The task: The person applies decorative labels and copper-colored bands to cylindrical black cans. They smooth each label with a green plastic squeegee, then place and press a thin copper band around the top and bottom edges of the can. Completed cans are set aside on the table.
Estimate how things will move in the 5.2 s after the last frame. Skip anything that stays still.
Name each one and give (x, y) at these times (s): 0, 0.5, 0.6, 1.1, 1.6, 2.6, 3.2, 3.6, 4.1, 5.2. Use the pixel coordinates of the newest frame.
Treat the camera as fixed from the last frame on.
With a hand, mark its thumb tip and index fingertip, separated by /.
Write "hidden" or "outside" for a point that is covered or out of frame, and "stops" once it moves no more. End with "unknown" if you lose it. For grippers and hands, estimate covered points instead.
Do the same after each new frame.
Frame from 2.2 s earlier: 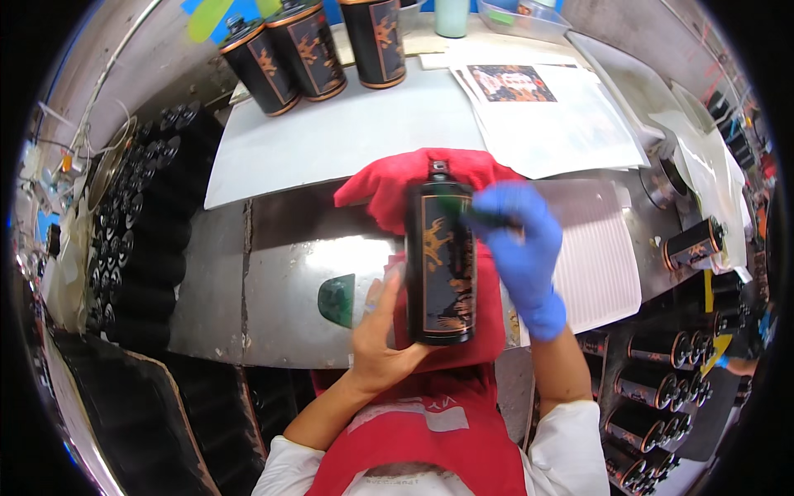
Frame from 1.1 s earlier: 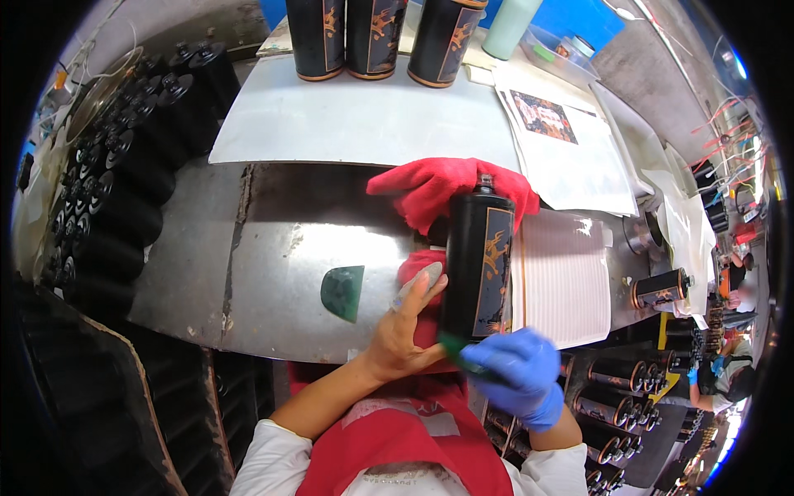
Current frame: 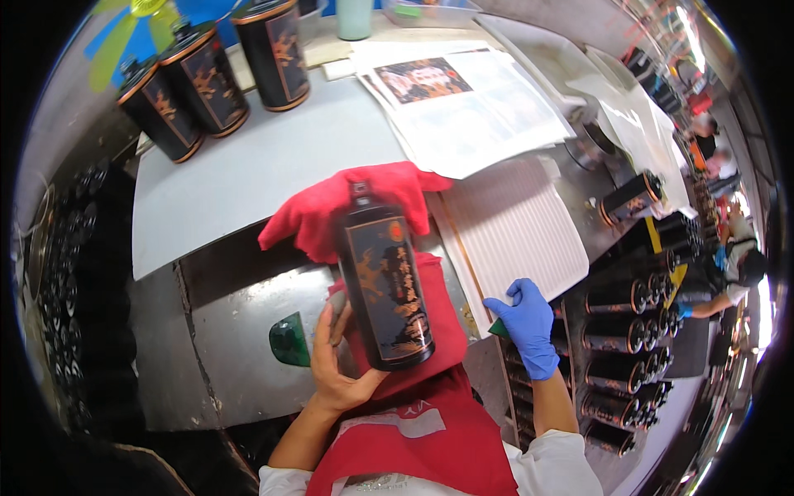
green plastic squeegee: (500, 327) (502, 327) (506, 316) (512, 314) (528, 294) (569, 232) (556, 215) stops
thin copper band: (463, 252) (463, 252) (467, 247) (467, 249) (462, 257) (406, 228) (414, 190) (430, 209) (414, 193) (412, 188)
left hand: (392, 364)/(329, 303) (390, 365)/(339, 305) (390, 362)/(339, 303) (397, 361)/(340, 301) (398, 374)/(362, 330) (316, 265)/(316, 255) (338, 245)/(347, 218) (329, 232)/(292, 198) (348, 222)/(310, 190) (347, 228)/(315, 190)
right hand: (492, 303)/(516, 295) (488, 305)/(513, 299) (490, 295)/(512, 291) (480, 289)/(484, 286) (533, 285)/(527, 266) (527, 213)/(527, 211) (522, 188)/(525, 192) (526, 189)/(530, 195) (517, 191)/(519, 195) (526, 183)/(527, 188)

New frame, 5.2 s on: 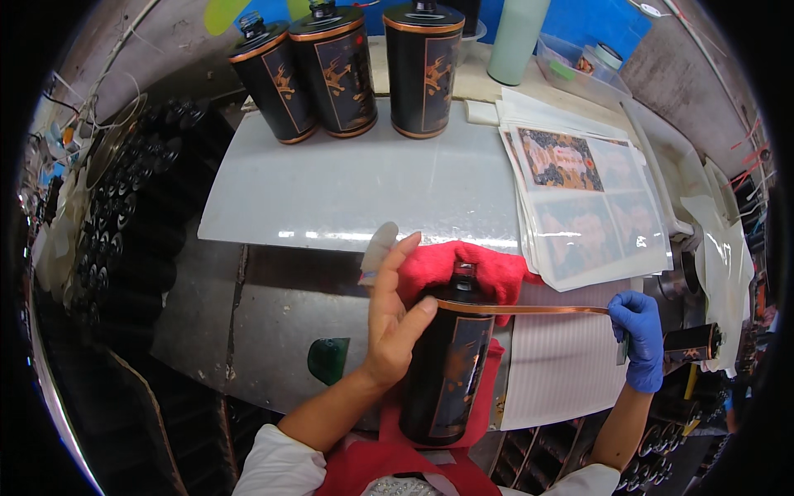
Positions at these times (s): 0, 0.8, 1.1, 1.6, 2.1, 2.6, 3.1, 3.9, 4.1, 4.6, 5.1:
green plastic squeegee: (623, 350) (605, 341) (599, 342) (577, 353) (550, 358) (540, 361) (525, 360) (526, 358) (527, 358) (533, 364) (530, 368)
thin copper band: (521, 310) (504, 304) (496, 303) (483, 303) (466, 304) (462, 304) (454, 305) stops
left hand: (437, 304)/(419, 243) (436, 352)/(427, 293) (454, 451)/(462, 390) (455, 443)/(469, 408) (430, 440)/(422, 396) (440, 434)/(462, 403) (443, 429)/(474, 406) (439, 426)/(471, 408) (434, 437)/(458, 410) (457, 443)/(472, 405) (431, 462)/(443, 393)
right hand: (612, 308)/(610, 312) (590, 303)/(591, 307) (582, 303)/(582, 308) (558, 309)/(560, 315) (529, 310)/(532, 315) (510, 310)/(515, 314) (490, 305)/(497, 309) (494, 302)/(498, 307) (495, 304)/(496, 309) (492, 313)/(495, 318) (495, 312)/(501, 306)

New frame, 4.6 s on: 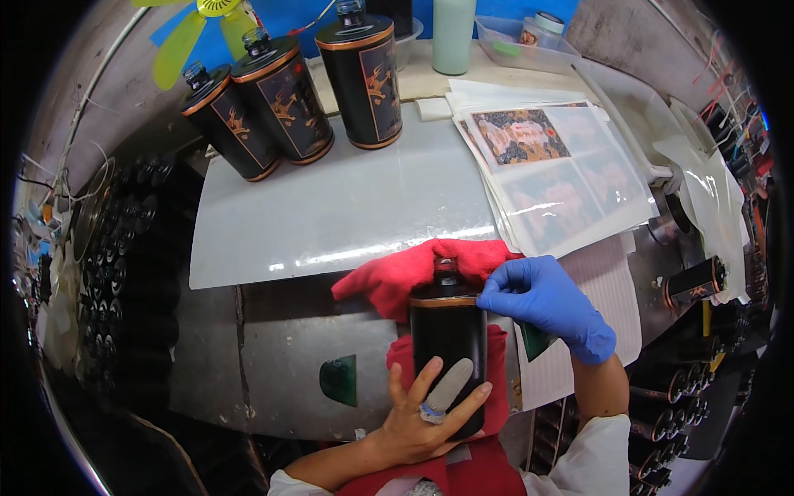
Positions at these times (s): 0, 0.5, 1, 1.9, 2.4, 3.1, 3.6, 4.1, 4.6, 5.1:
green plastic squeegee: (535, 341) (532, 345) (513, 355) (520, 357) (509, 354) (499, 353) (530, 330) (479, 299) (513, 316) (496, 316)
thin copper band: (445, 301) (445, 303) (452, 304) (460, 302) (459, 301) (451, 298) (445, 298) (426, 287) (445, 288) (443, 283)
left hand: (481, 432)/(485, 393) (458, 457)/(453, 388) (476, 379)/(432, 312) (479, 377)/(450, 326) (476, 378)/(457, 326) (472, 374)/(461, 323) (480, 371)/(478, 321) (477, 422)/(494, 398) (456, 436)/(423, 393) (446, 428)/(403, 368)
right hand: (482, 300)/(487, 304) (485, 299)/(490, 292) (469, 309)/(483, 296) (479, 304)/(486, 304) (474, 295)/(488, 295) (465, 293)/(483, 297) (522, 273)/(510, 285) (492, 301)/(500, 263) (510, 295)/(525, 271) (501, 297)/(507, 279)

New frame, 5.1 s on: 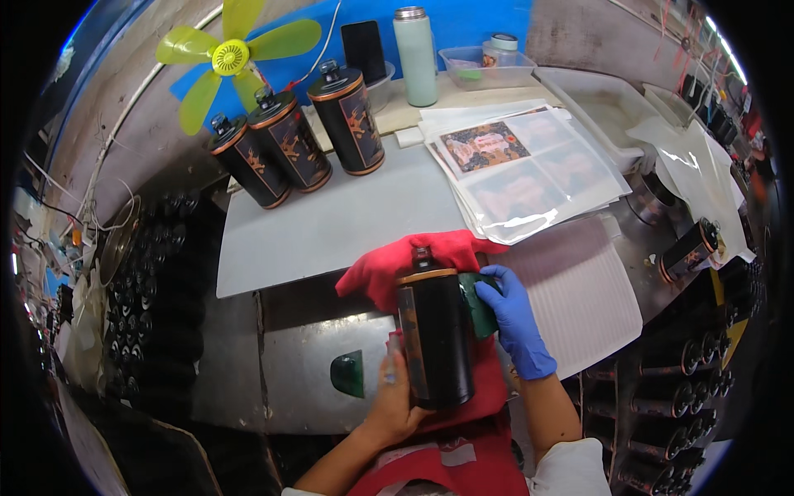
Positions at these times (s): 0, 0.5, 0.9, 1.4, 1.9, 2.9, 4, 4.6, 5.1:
green plastic squeegee: (479, 301) (475, 308) (471, 289) (480, 304) (551, 423) (552, 405) (592, 380) (582, 386) (583, 322)
translucent cover sheet: (573, 291) (573, 291) (573, 291) (573, 291) (573, 291) (561, 304) (565, 303) (571, 300) (557, 278)
left hand: (446, 410)/(399, 351) (443, 407)/(414, 363) (457, 400)/(438, 361) (451, 402)/(408, 350) (440, 403)/(394, 348) (441, 400)/(398, 352) (550, 374)/(547, 372) (544, 380)/(542, 377) (543, 398)/(541, 402)
right hand: (479, 282)/(484, 269) (474, 284)/(480, 269) (468, 273)/(473, 256) (483, 286)/(486, 273) (542, 398)/(549, 383) (537, 378)/(540, 376) (561, 361)/(558, 357) (553, 374)/(547, 367) (561, 296)/(559, 294)

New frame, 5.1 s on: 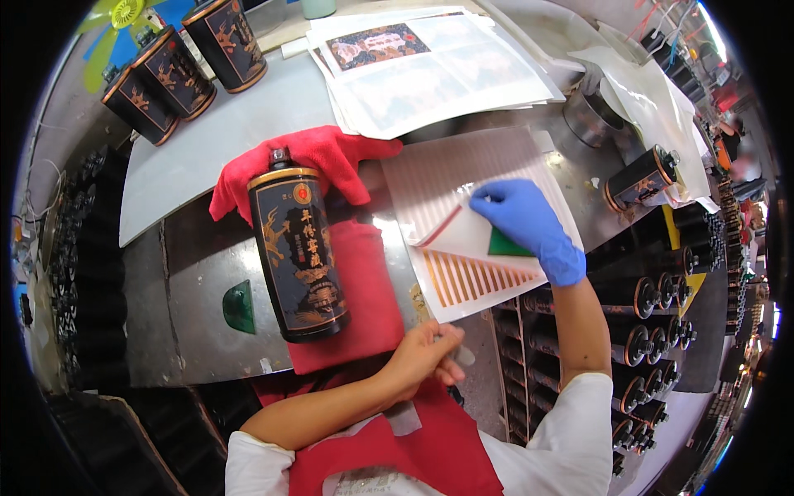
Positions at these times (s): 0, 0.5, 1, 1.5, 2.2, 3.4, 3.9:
green plastic squeegee: (506, 243) (496, 294) (483, 342) (473, 199) (535, 160) (568, 220) (571, 204)
translucent cover sheet: (469, 188) (462, 214) (452, 217) (429, 183) (481, 136) hidden hidden
left hand: (459, 334)/(459, 339) (436, 374)/(437, 379) (428, 378)/(429, 381) (422, 387)/(426, 387) (407, 388)/(414, 387) (226, 340)/(231, 341) (245, 322)/(244, 322)
right hand: (474, 210)/(474, 208) (459, 317)/(453, 306) (458, 312)/(453, 303) (456, 151)/(447, 143) (533, 135)/(522, 117) (553, 185)/(562, 183) (565, 174)/(563, 177)

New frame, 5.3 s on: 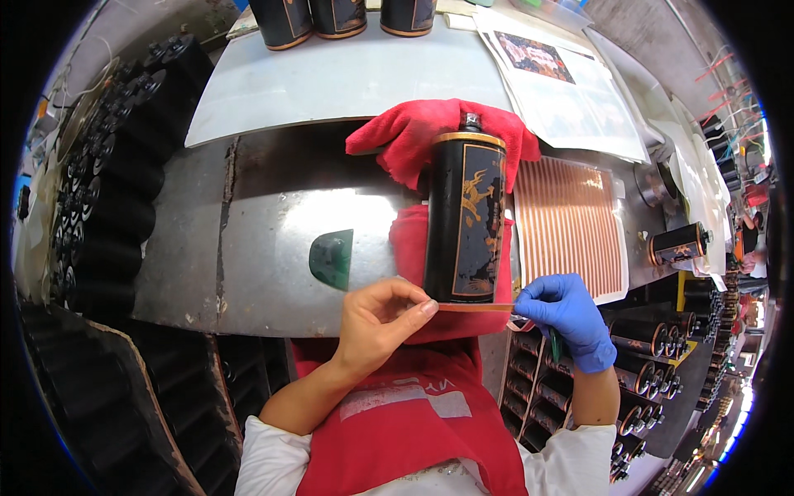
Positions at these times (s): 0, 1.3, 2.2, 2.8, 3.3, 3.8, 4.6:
green plastic squeegee: (553, 343) (549, 334) (547, 332) (544, 337) (531, 344) (528, 339) (520, 338)
thin copper band: (475, 308) (473, 309) (465, 312) (461, 313) (452, 311) (460, 308) (475, 305)
left hand: (431, 307)/(426, 303) (438, 304)/(417, 251) (466, 316)/(439, 226) (470, 321)/(452, 234) (451, 307)/(424, 231) (464, 305)/(476, 230) (469, 293)/(431, 204)
right hand: (517, 307)/(518, 308) (512, 302)/(512, 302) (504, 309)/(502, 307) (500, 307)/(495, 307) (490, 307)/(484, 306) (488, 301)/(489, 302) (486, 293)/(488, 291)

